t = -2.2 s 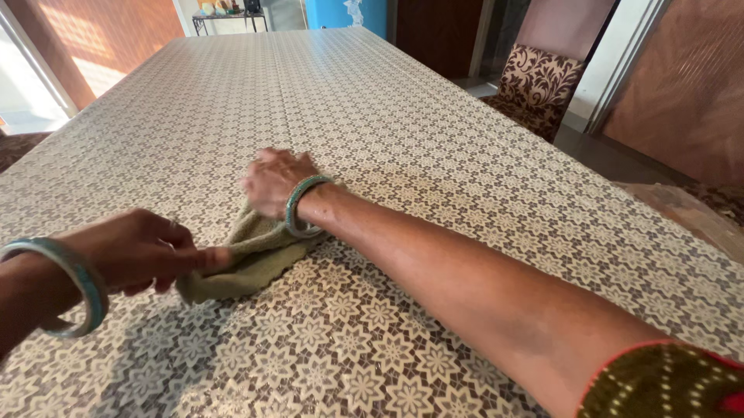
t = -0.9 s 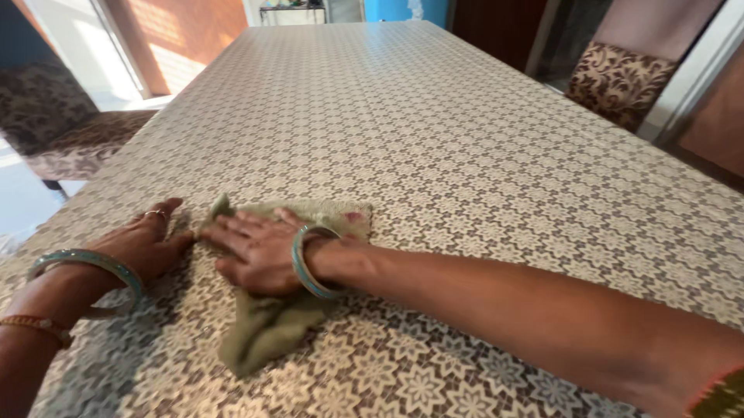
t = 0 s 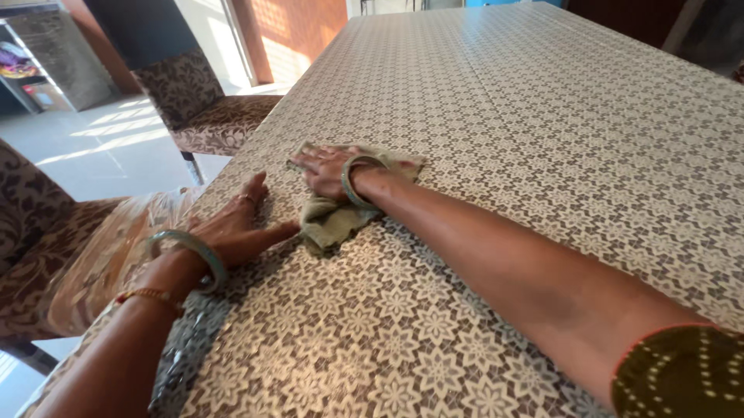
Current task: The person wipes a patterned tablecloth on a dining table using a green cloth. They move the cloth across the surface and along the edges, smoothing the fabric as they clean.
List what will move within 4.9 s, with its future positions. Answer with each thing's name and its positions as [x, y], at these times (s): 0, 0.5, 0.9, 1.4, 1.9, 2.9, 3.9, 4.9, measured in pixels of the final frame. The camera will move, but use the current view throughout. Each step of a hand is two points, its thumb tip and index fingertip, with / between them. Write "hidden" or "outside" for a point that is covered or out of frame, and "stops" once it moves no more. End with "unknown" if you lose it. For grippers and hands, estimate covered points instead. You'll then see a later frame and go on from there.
green cleaning cloth: [343, 203] [333, 249] [305, 236] [268, 208] [256, 285] [189, 335] [144, 390] [129, 413]
left hand: [293, 232]/[257, 177] [232, 169]/[229, 165] [175, 150]/[194, 147] [157, 139]/[180, 150] [155, 161]/[174, 178] outside/[104, 258] outside/[60, 329] outside/[13, 338]
right hand: [304, 176]/[291, 155] [268, 258]/[240, 239] [238, 221]/[217, 209] [204, 197]/[195, 178] [173, 306]/[148, 285] [63, 386]/[32, 330] outside outside

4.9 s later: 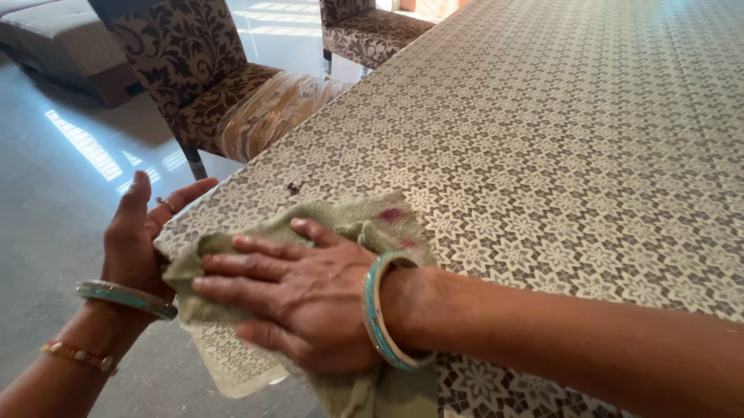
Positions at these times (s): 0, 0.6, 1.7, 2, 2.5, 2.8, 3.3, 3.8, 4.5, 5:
green cleaning cloth: [320, 284] [312, 301] [317, 262] [325, 236] [364, 256] [392, 255] [358, 280] [347, 274] [401, 395] [398, 410]
left hand: [133, 170]/[220, 191] [169, 157]/[204, 192] [182, 218]/[192, 225] [188, 208]/[180, 213] [189, 220]/[181, 225] [192, 226]/[181, 232] [212, 233]/[203, 229] [226, 223]/[210, 236] outside [368, 379]/[281, 391]
right hand: [244, 337]/[207, 284] [224, 337]/[198, 279] [270, 210]/[254, 178] [283, 194]/[263, 165] [316, 256]/[283, 219] [348, 293]/[309, 251] [284, 269]/[250, 238] [267, 262]/[246, 233] outside [291, 327]/[261, 312]

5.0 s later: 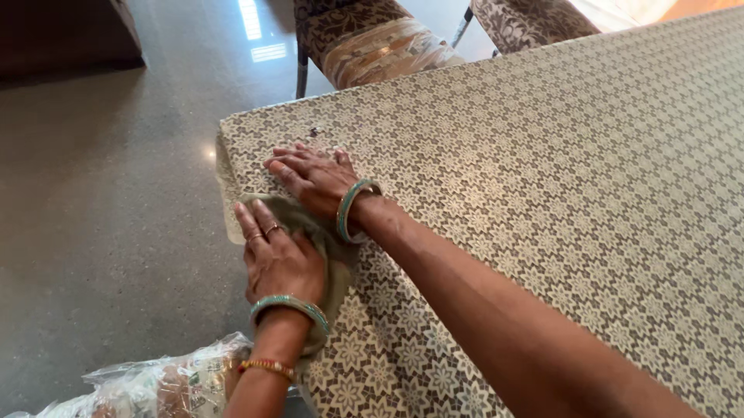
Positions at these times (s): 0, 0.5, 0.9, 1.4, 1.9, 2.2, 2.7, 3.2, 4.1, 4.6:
green cleaning cloth: [305, 258] [301, 239] [288, 215] [286, 191] [279, 176] [283, 169] [286, 197] [318, 260] [283, 219] [304, 292]
left hand: [299, 228]/[252, 200] [264, 154]/[295, 165] [266, 182]/[268, 193] [260, 170]/[286, 164] [268, 172]/[269, 166] [271, 164]/[267, 151] [275, 193]/[282, 186] [313, 251]/[323, 242] [268, 197]/[314, 191] [308, 310]/[301, 285]
right hand: [276, 168]/[270, 155] [274, 160]/[274, 130] [285, 149]/[295, 130] [271, 164]/[274, 146] [270, 164]/[276, 135] [279, 163]/[286, 137] [286, 157]/[295, 133] [295, 170]/[304, 144] [306, 234]/[321, 189] [313, 201]/[322, 173]

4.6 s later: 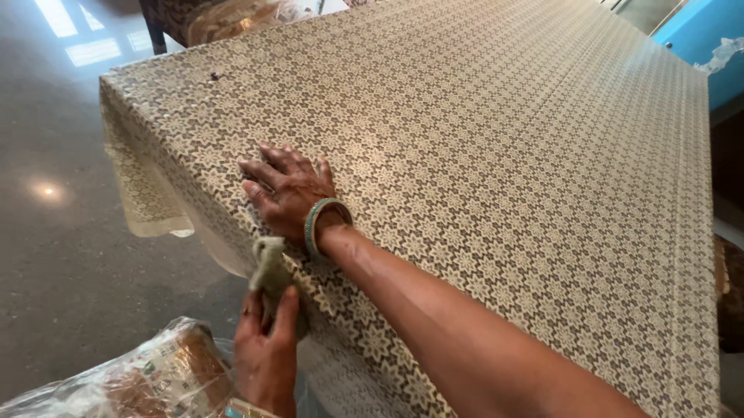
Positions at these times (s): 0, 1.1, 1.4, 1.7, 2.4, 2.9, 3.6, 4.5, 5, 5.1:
green cleaning cloth: [273, 279] [291, 218] [337, 310] [307, 360] [284, 334] [192, 350] [344, 338] [314, 207] [355, 272] [369, 264]
left hand: [287, 290]/[266, 276] [343, 246]/[332, 242] [322, 285]/[311, 286] [278, 312]/[257, 346] [292, 305]/[273, 293] [337, 377]/[331, 360] [306, 323]/[320, 278] [357, 209]/[351, 169] [360, 258]/[350, 206] [363, 260]/[359, 198]
right hand: [248, 188]/[244, 161] [363, 276]/[349, 241] [366, 271]/[357, 241] [366, 272]/[356, 245] [364, 257]/[352, 233] [364, 250]/[350, 232] [373, 233]/[354, 217] [370, 181]/[362, 144] [403, 290]/[402, 259] [440, 260]/[434, 226]

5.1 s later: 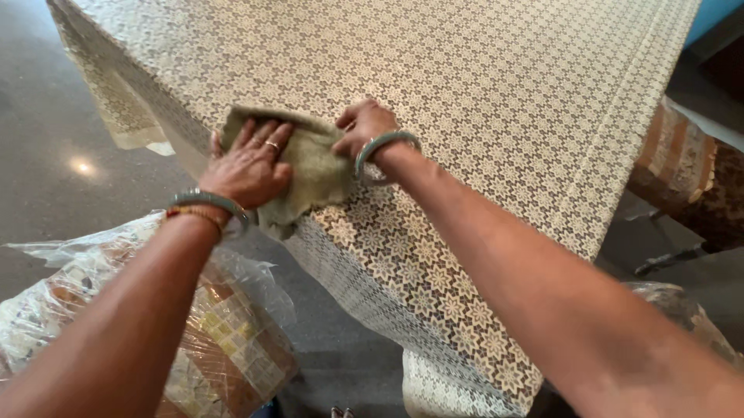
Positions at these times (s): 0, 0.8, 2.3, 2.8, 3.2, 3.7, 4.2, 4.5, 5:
green cleaning cloth: [291, 165] [270, 162] [318, 251] [287, 231] [328, 277] [282, 250] [352, 303] [360, 302] [335, 295]
left hand: [283, 160]/[281, 122] [296, 182]/[210, 161] [292, 212]/[320, 208] [254, 215]/[286, 191] [316, 270]/[346, 250] [264, 233]/[290, 208] [347, 291]/[370, 282] [358, 291]/[376, 280] [333, 283]/[358, 253]
right hand: [336, 154]/[335, 134] [339, 159]/[336, 139] [352, 244]/[336, 205] [356, 251]/[344, 209] [328, 231]/[316, 194] [326, 229]/[321, 191] [320, 218]/[313, 184] [352, 261]/[334, 233] [396, 261]/[377, 213]

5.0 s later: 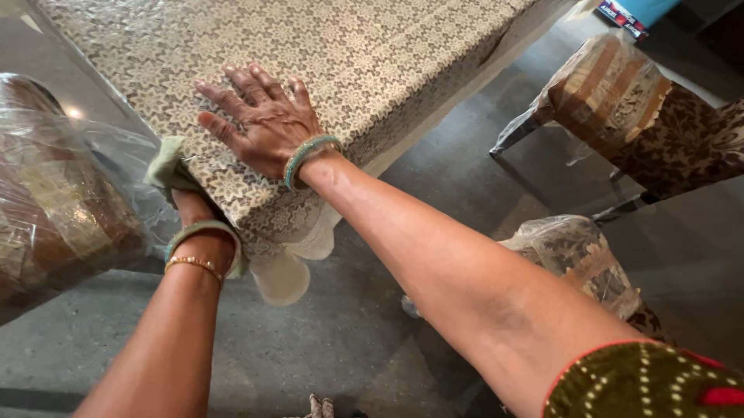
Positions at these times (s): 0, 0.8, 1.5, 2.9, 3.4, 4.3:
green cleaning cloth: [180, 180] [290, 97] [308, 146] [311, 152] [338, 133] [395, 101]
left hand: [173, 165]/[216, 142] [346, 86]/[279, 41] [328, 146]/[332, 75] [316, 101]/[330, 69] [325, 92]/[331, 65] [396, 65]/[400, 36]
right hand: [200, 126]/[201, 80] [387, 47]/[335, 52] [343, 125]/[348, 143] [327, 130]/[347, 166] [354, 104]/[376, 137] [413, 62]/[423, 104]

